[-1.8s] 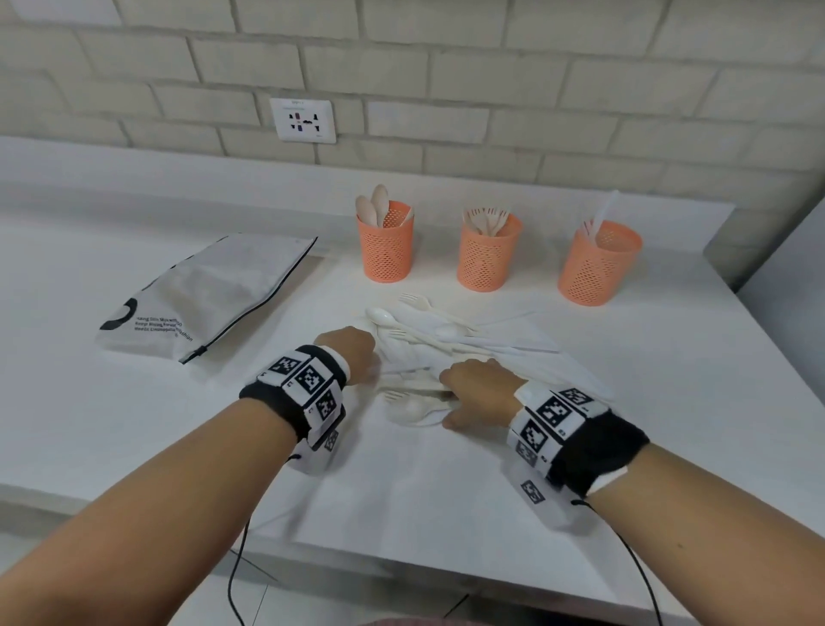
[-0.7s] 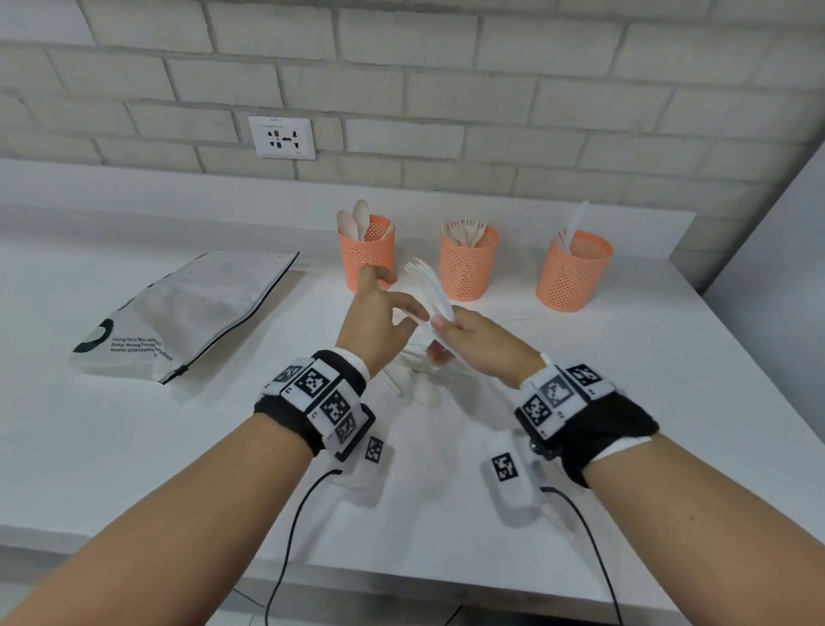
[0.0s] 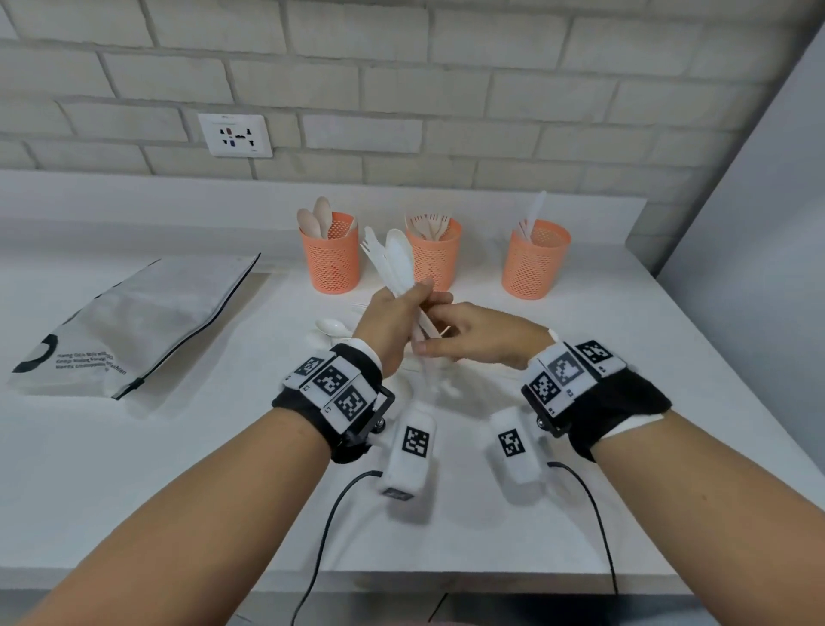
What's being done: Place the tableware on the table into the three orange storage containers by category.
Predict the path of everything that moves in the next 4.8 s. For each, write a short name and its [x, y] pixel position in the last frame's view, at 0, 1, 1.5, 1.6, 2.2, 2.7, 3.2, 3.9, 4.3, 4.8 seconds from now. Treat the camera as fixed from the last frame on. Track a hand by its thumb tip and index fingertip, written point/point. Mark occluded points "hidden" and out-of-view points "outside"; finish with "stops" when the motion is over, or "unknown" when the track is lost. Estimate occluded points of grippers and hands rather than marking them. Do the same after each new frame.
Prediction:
bunch of white plastic cutlery: [402, 281] [380, 291] [393, 296] [397, 296] [439, 299] [416, 294] [360, 276] [343, 285] [335, 285] [342, 294]
left hand: [429, 280]/[440, 299] [409, 283]/[389, 298] [422, 288]/[402, 304] [425, 290]/[406, 305] [474, 297]/[463, 313] [436, 269]/[438, 288] [373, 246]/[373, 266] [363, 261]/[356, 273] [360, 271]/[351, 279] [362, 275]/[367, 279]
right hand: [412, 344]/[408, 338] [485, 373]/[506, 342] [511, 366]/[516, 370] [517, 365]/[521, 366] [510, 309]/[502, 290] [427, 317]/[404, 286] [485, 309]/[468, 295] [454, 319]/[444, 328] [442, 335]/[441, 321] [351, 299]/[354, 303]

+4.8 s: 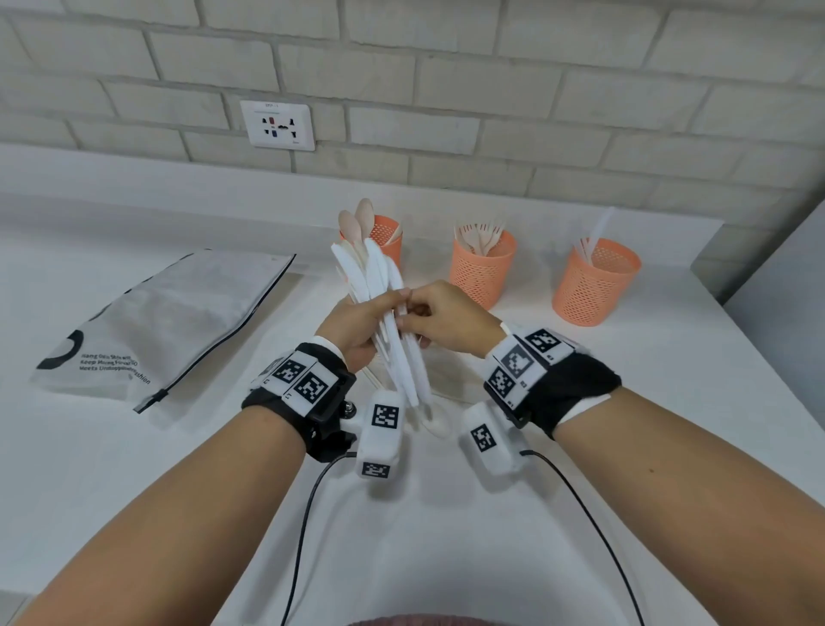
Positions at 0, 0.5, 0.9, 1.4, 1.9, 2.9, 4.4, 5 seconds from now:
bunch of white plastic cutlery: [384, 312] [305, 306] [308, 314] [361, 319] [433, 305] [444, 298] [441, 285] [449, 292]
left hand: [408, 293]/[413, 298] [331, 294]/[331, 297] [333, 304]/[331, 307] [395, 307]/[399, 307] [465, 294]/[466, 289] [473, 275]/[477, 278] [480, 284]/[484, 278] [473, 283]/[488, 292]
right hand: [394, 319]/[395, 323] [377, 403]/[406, 361] [398, 392]/[401, 373] [419, 326]/[403, 318] [445, 304]/[422, 308] [484, 275]/[486, 276] [485, 306]/[474, 298] [492, 322]/[477, 307]

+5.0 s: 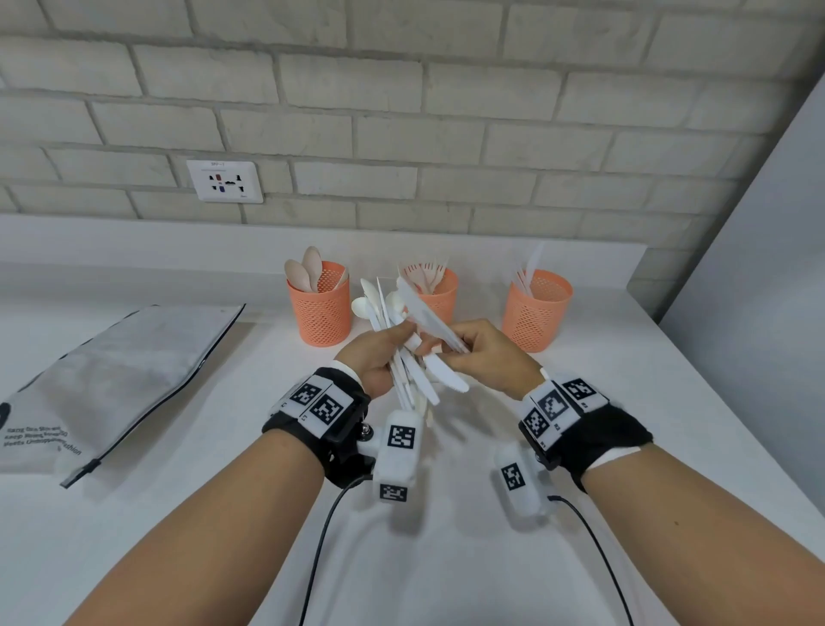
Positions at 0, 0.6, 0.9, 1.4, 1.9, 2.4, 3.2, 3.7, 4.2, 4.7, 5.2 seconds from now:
bunch of white plastic cutlery: [391, 333] [396, 323] [424, 308] [437, 301] [399, 299] [405, 299] [406, 299] [392, 301] [383, 296] [390, 298] [416, 298]
bunch of white plastic knives: [434, 325] [546, 249] [583, 168] [523, 271] stops
pair of white plastic knives: hidden hidden hidden hidden hidden hidden [445, 300] [432, 284] [431, 302] [447, 320] [542, 195]
left hand: [414, 322]/[428, 330] [418, 316]/[420, 313] [450, 312]/[445, 300] [460, 304]/[463, 298] [423, 293]/[424, 298] [395, 280]/[423, 281] [429, 296]/[435, 299] [421, 300]/[426, 293] [418, 301]/[412, 283] [415, 293]/[414, 283] [437, 288]/[438, 278]
right hand: [431, 359]/[415, 346] [534, 238]/[526, 243] [555, 187]/[557, 183] [510, 240]/[546, 213] [417, 347]/[417, 329] [418, 305]/[425, 322] [434, 307]/[414, 309] [427, 304]/[420, 304] [429, 347]/[440, 342] [447, 347]/[438, 336] [532, 204]/[526, 210]

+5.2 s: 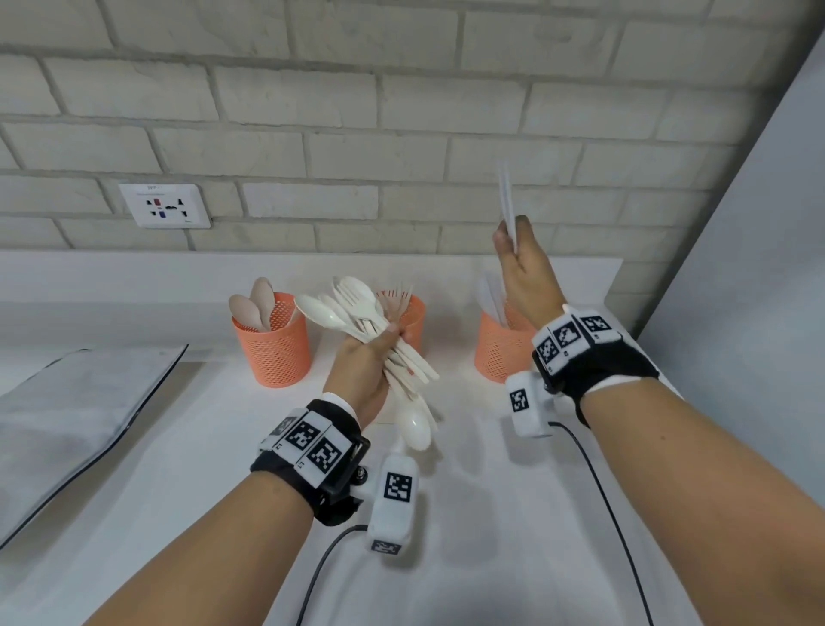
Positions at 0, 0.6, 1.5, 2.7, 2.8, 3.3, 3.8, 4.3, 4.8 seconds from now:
bunch of white plastic cutlery: [374, 338] [389, 334] [322, 339] [274, 336] [272, 336] [268, 325] [236, 328] [248, 340] [273, 318]
bunch of white plastic forks: hidden hidden [371, 300] [403, 268] [415, 233] [386, 306] stops
left hand: [397, 325]/[398, 315] [410, 332]/[416, 326] [349, 333]/[365, 329] [289, 309]/[299, 309] [291, 308]/[296, 311] [279, 292]/[293, 311] [242, 295]/[254, 308] [250, 304]/[283, 326] [284, 312]/[304, 305]
right hand: [497, 230]/[492, 236] [478, 260]/[490, 244] [356, 331]/[357, 339] [389, 263]/[379, 258] [403, 230]/[398, 222] [381, 276]/[398, 246] [313, 414]/[322, 420] [294, 341]/[263, 326] [277, 351]/[277, 314]

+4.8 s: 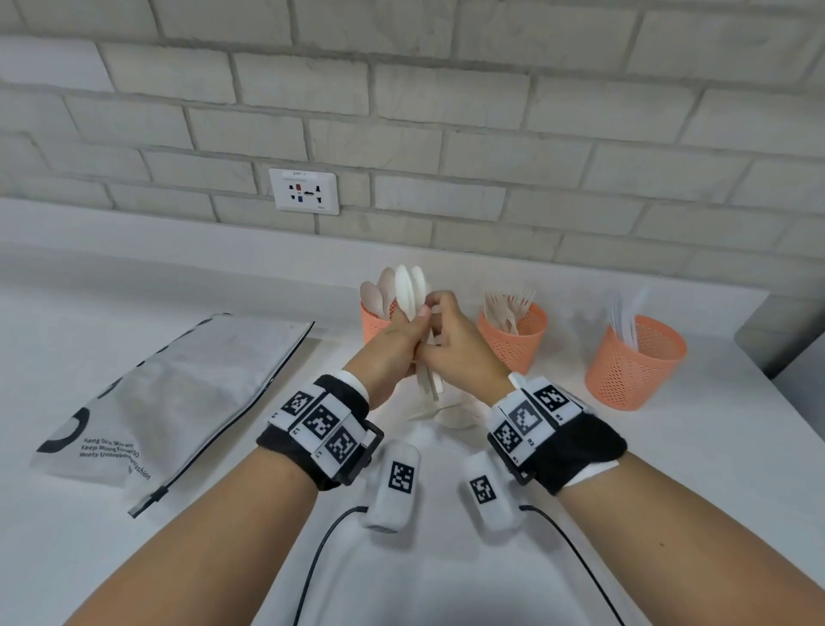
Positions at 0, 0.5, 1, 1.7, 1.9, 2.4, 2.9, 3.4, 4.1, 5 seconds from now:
bunch of white plastic cutlery: [415, 310] [437, 234] [414, 256] [397, 300] stops
white plastic spoon: hidden hidden hidden hidden [462, 421] [462, 421] [489, 439] [515, 351] [525, 354] [554, 345]
white plastic fork: hidden [418, 406] [418, 406] [418, 406] [418, 406] [418, 406] [453, 406] [511, 342] [531, 373] [545, 366]
left hand: [427, 305]/[439, 300] [417, 326]/[358, 262] [417, 329]/[366, 268] [420, 334]/[367, 269] [417, 308]/[370, 257] [428, 405]/[423, 392] [429, 407]/[416, 411] [520, 349]/[508, 370] [565, 356]/[555, 366] [569, 354]/[591, 376]
right hand: [413, 341]/[415, 306] [419, 250]/[420, 243] [386, 270]/[413, 230] [407, 264]/[391, 259] [424, 262]/[412, 260] [494, 465]/[494, 423] [522, 458]/[517, 457] [523, 380]/[505, 390] [599, 313]/[590, 318] [663, 321]/[654, 327]

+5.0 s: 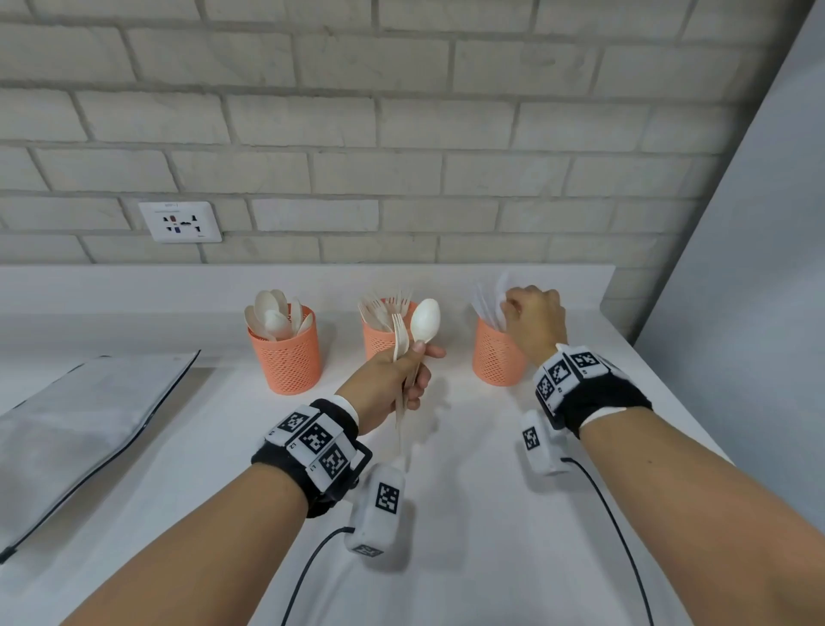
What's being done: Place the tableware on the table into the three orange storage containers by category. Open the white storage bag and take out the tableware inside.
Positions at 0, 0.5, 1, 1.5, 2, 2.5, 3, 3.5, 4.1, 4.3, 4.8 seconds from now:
white zip storage bag: [77, 432] [77, 432] [77, 432] [77, 432] [77, 432] [39, 454] [190, 466] [289, 486] [347, 467] [353, 464] [308, 470]
white plastic spoon: [420, 336] [377, 328] [337, 332] [328, 318] hidden hidden hidden hidden hidden hidden hidden
white plastic fork: [401, 355] [388, 337] [401, 304] hidden hidden hidden hidden hidden hidden hidden hidden
left hand: [424, 341]/[443, 358] [408, 356]/[411, 332] [339, 346]/[357, 343] [314, 349]/[315, 328] [309, 336]/[238, 302] [162, 407]/[142, 381] [166, 482]/[170, 484] [189, 511]/[186, 517] [234, 483]/[235, 437] [222, 487]/[216, 460] [192, 440]/[168, 437]
right hand: [512, 301]/[510, 307] [390, 335]/[392, 346] [416, 291]/[408, 299] [306, 300]/[310, 274] [289, 317]/[291, 285] [246, 350]/[237, 353] [223, 466]/[232, 460] [367, 492]/[394, 484] [225, 472]/[246, 472] [228, 473]/[234, 466] [381, 451]/[376, 477]

